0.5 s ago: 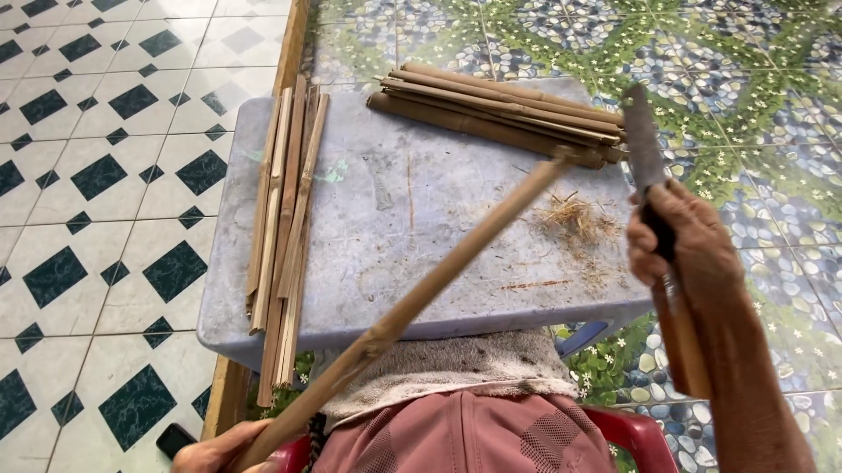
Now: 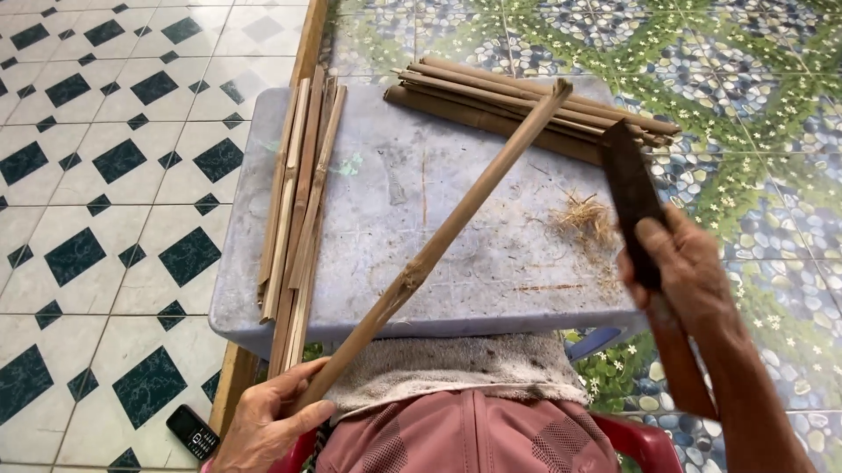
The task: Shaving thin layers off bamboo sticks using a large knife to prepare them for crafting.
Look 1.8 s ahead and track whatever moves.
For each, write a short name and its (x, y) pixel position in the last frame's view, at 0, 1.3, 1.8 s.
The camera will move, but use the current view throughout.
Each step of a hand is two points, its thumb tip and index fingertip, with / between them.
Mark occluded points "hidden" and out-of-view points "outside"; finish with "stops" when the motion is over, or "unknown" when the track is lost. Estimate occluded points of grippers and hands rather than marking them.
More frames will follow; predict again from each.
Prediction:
long bamboo stick: (425, 259) (473, 295) (521, 265)
large knife with wooden handle: (651, 263) (634, 265) (541, 370)
left hand: (331, 399)/(332, 356) (327, 434)/(342, 389) (377, 383)/(362, 354)
right hand: (635, 228)/(621, 228) (618, 245)/(603, 258) (521, 333)/(519, 341)

